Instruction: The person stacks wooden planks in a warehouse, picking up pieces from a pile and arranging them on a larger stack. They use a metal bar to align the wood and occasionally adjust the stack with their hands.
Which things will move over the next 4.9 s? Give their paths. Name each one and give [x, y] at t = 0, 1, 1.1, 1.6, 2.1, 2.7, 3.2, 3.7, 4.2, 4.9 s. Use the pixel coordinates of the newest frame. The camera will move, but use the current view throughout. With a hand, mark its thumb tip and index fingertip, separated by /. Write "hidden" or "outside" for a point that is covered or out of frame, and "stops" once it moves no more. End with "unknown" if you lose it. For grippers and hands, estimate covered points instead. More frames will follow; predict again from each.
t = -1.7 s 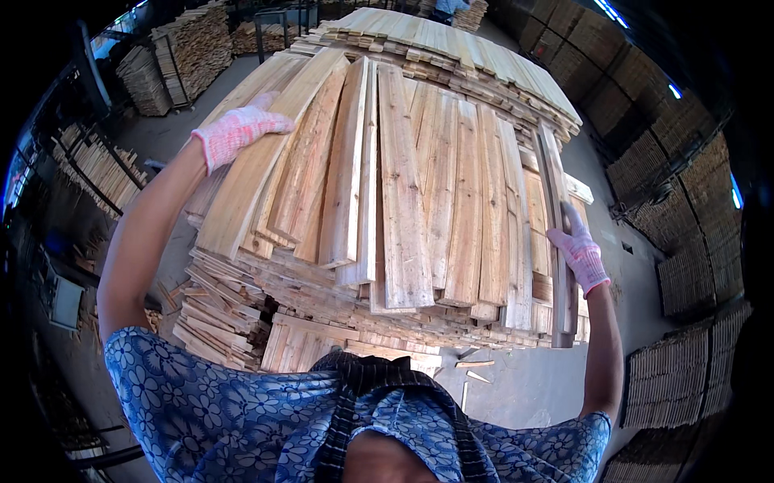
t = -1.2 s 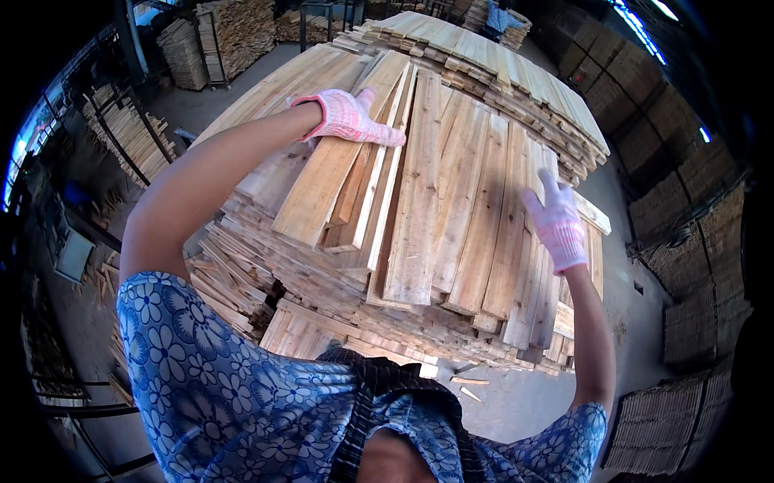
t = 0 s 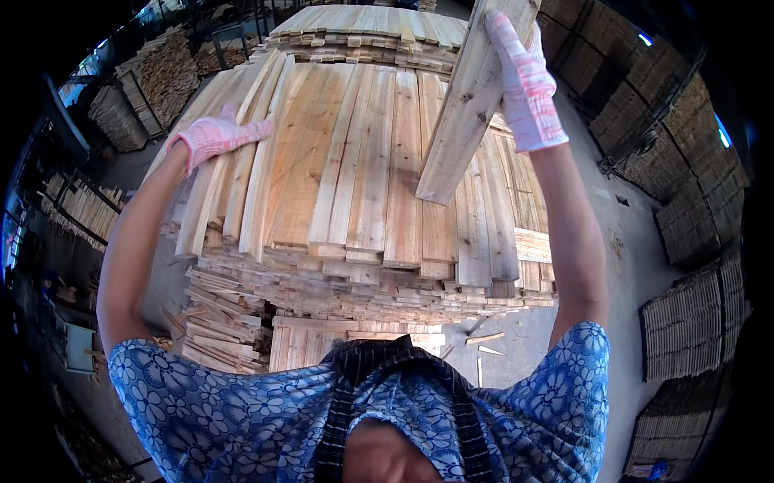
bundle of wooden planks: [242, 151] [224, 148] [236, 132] [377, 80] [411, 19] [438, 169] [412, 176] [431, 189] [401, 189] [474, 190]
knotty wooden plank: [474, 91] [502, 183] [509, 183] [512, 213] [512, 213] hidden hidden hidden hidden hidden
pale wooden plank: hidden hidden hidden [434, 73] [447, 5] [481, 162] [542, 194] [527, 214] hidden hidden
pale wooden plank: hidden hidden hidden hidden hidden hidden hidden [463, 186] [510, 165] [535, 204]
long wooden plank: hidden hidden hidden hidden hidden hidden [388, 176] [418, 190] [386, 190] [450, 180]
left hand: [257, 135]/[222, 107] [254, 124]/[238, 104] [248, 102]/[242, 94] [392, 46]/[347, 12] [425, 68]/outside [418, 113]/[428, 132] [400, 127]/[409, 150] [430, 135]/[426, 144] [405, 147]/[407, 152] [503, 131]/[497, 135]
right hand: [487, 11]/[512, 4] [492, 148]/[503, 152] [478, 152]/[500, 136] [423, 11]/outside [428, 25]/outside [455, 113]/[469, 96] [523, 161]/[532, 149] [448, 116]/[454, 114] [483, 117]/[478, 103] [526, 132]/[530, 129]

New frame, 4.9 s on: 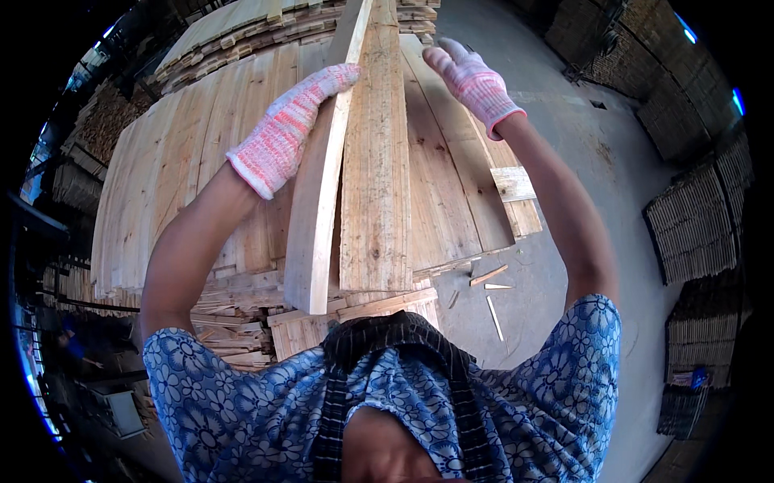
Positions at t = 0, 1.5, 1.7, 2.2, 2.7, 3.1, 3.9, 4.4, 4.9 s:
pale wooden plank: [460, 139] [482, 124] [482, 124] [482, 124] [482, 124] [482, 124] [482, 124] hidden hidden
long wooden plank: [324, 151] [355, 316] [356, 270] [299, 288] [176, 284] [147, 277] [121, 322] [470, 79] [514, 127]
left hand: [360, 74]/[373, 79] [360, 322]/[369, 307] [378, 281]/[355, 258] [335, 293]/[339, 281] [200, 311]/[166, 313] [120, 287]/[123, 294] [86, 305]/[88, 291] outside [498, 120]/[475, 87]
right hand: [431, 60]/[443, 55] [457, 78]/[467, 79] [451, 77]/[469, 75] [456, 77]/[465, 77] [471, 79]/[470, 85] [474, 71]/[473, 78] [476, 84]/[486, 72] [467, 28]/[459, 14] [507, 128]/[509, 113]

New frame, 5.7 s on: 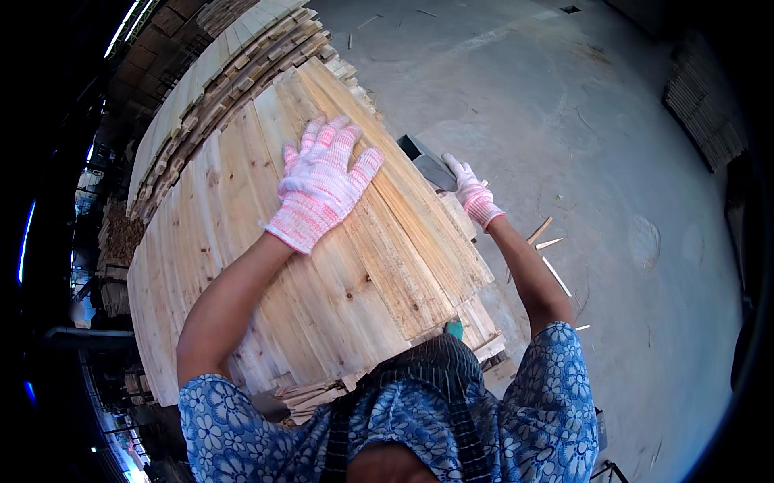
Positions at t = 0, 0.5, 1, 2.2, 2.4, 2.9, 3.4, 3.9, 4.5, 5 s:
long wooden plank: [393, 175] [398, 190] [395, 183] [392, 169] [393, 166] [396, 184] [397, 171] [403, 168] [409, 169] [403, 194]
rectangular metal bar: [433, 169] [465, 160] [469, 146] [438, 131] [445, 127] [447, 120] [431, 124] [418, 117] [427, 130] [465, 131]
left hand: [375, 159]/[351, 131] [367, 158]/[349, 129] [369, 162]/[347, 132] [373, 200]/[367, 155] [381, 202]/[371, 163] [423, 146]/[402, 130] [370, 151]/[353, 114] [377, 153]/[356, 114] [379, 152]/[358, 111] [367, 163]/[344, 117]
right hand: [440, 197]/[446, 159] [464, 185]/[468, 153] [453, 171]/[463, 136] [460, 113]/[428, 110] [464, 108]/[436, 108] [459, 104]/[432, 110] [430, 98]/[415, 103] [400, 98]/[388, 104] [421, 148]/[424, 104] [442, 130]/[470, 87]

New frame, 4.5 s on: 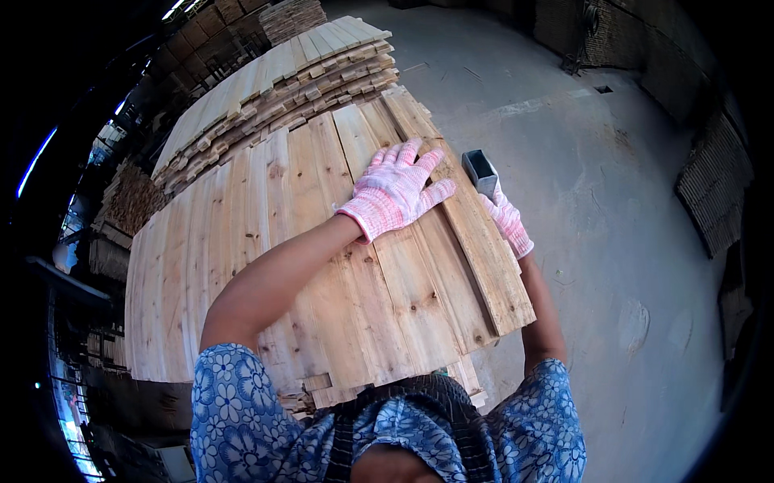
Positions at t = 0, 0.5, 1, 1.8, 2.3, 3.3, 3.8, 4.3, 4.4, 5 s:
long wooden plank: [466, 205] [455, 224] [462, 196] [458, 197] [460, 193] [286, 240] hidden hidden hidden hidden
rectangular metal bar: [483, 178] [506, 186] [586, 206] hidden hidden hidden hidden hidden hidden hidden
left hand: [448, 186]/[434, 147] [438, 191]/[423, 149] [451, 188]/[433, 150] [457, 191]/[454, 153] [449, 209]/[446, 172] [379, 348]/[344, 306] [211, 400]/[183, 383] [297, 438]/[295, 438] [306, 445]/[308, 447] [295, 427]/[304, 426]
right hand: [478, 190]/[481, 157] [490, 181]/[517, 150] [596, 170]/[621, 167] [488, 233]/[482, 210] [501, 202]/[496, 175] [274, 121]/[258, 110] [86, 335]/[82, 335] [186, 414]/[186, 411] [215, 400]/[216, 397] [298, 370]/[305, 363]

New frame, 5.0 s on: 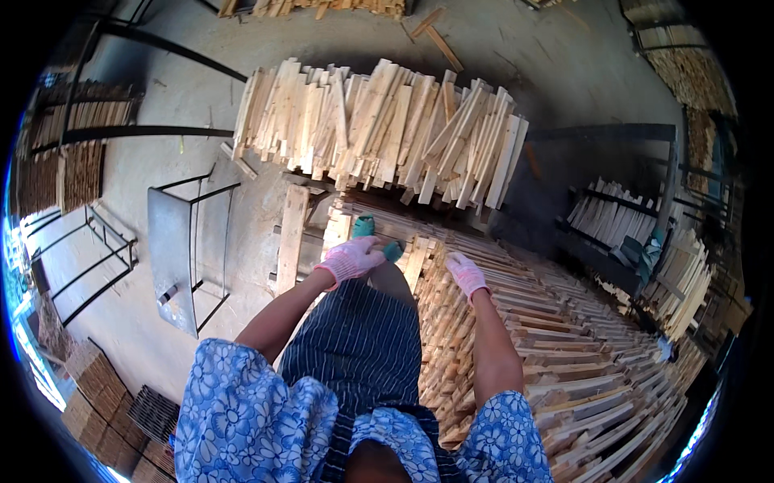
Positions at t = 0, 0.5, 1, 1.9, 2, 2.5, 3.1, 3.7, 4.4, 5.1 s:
bundle of wooden slats: [466, 139] [466, 139] [472, 142] [483, 148] [484, 149] [483, 152] [477, 140] [470, 142] [456, 154] [463, 155]
left hand: [379, 255]/[375, 245] [404, 204]/[397, 198] [434, 152]/[421, 132] [458, 156]/[445, 148] [459, 176]/[443, 162] [479, 177]/[462, 173] [439, 156]/[423, 146] [450, 162]/[442, 154] [417, 184]/[402, 187] [396, 183]/[391, 195]
right hand: [445, 260]/[448, 258] [476, 216]/[480, 216] [502, 188]/[517, 188] [485, 179]/[508, 186] [487, 181]/[509, 189] [484, 183]/[502, 191] [429, 169]/[447, 180] [456, 169]/[457, 173] [426, 207]/[415, 205] [420, 206]/[411, 204]

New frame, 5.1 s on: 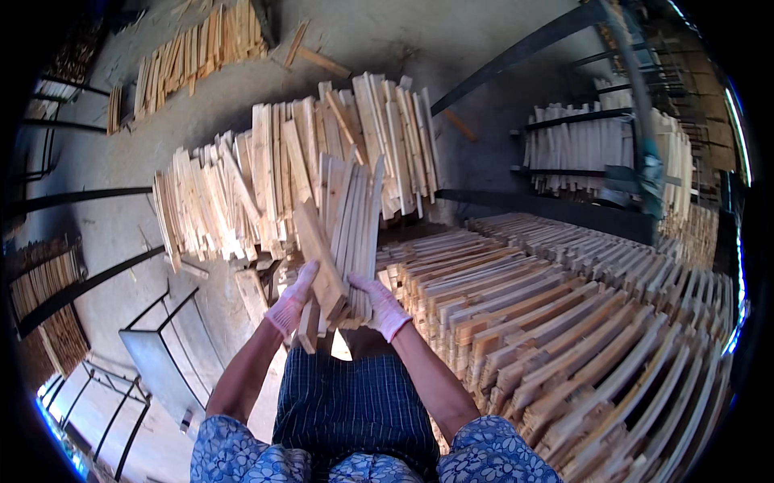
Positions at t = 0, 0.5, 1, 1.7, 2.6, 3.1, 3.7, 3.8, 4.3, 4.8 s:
bundle of wooden slats: [339, 242] [374, 213] hidden hidden outside outside outside outside outside outside
left hand: [313, 264]/[321, 271] [248, 302]/[276, 247] unknown
right hand: [351, 276]/[343, 274] [388, 383]/[393, 302] unknown

